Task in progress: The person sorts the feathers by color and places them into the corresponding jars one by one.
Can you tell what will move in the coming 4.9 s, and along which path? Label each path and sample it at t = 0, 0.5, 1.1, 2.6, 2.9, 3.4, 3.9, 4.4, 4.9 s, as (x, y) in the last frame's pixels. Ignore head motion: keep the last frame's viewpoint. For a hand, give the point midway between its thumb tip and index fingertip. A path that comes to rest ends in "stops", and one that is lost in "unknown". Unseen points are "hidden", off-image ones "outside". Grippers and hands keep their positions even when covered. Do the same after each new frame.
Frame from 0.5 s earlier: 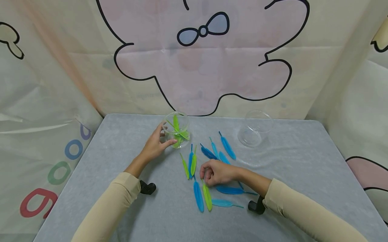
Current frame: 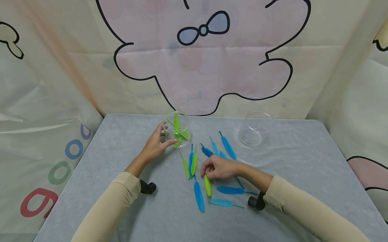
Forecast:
green feather: (207, 184) (204, 169) (199, 154) (185, 117) (183, 120) (182, 125) (181, 132) hidden hidden
right hand: (208, 178) (207, 161) (200, 141) (188, 108) (186, 112) (184, 118) (187, 114) (196, 125) (198, 142)

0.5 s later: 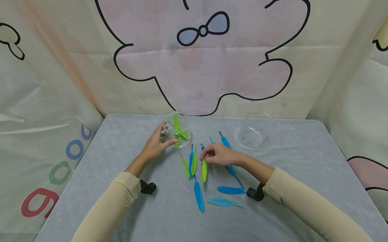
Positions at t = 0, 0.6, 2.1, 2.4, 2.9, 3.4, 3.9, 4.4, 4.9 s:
green feather: (204, 169) (198, 154) (185, 117) (183, 120) (182, 125) (181, 132) hidden hidden hidden
right hand: (207, 161) (200, 141) (188, 108) (186, 112) (183, 118) (187, 114) (196, 126) (198, 142) (197, 150)

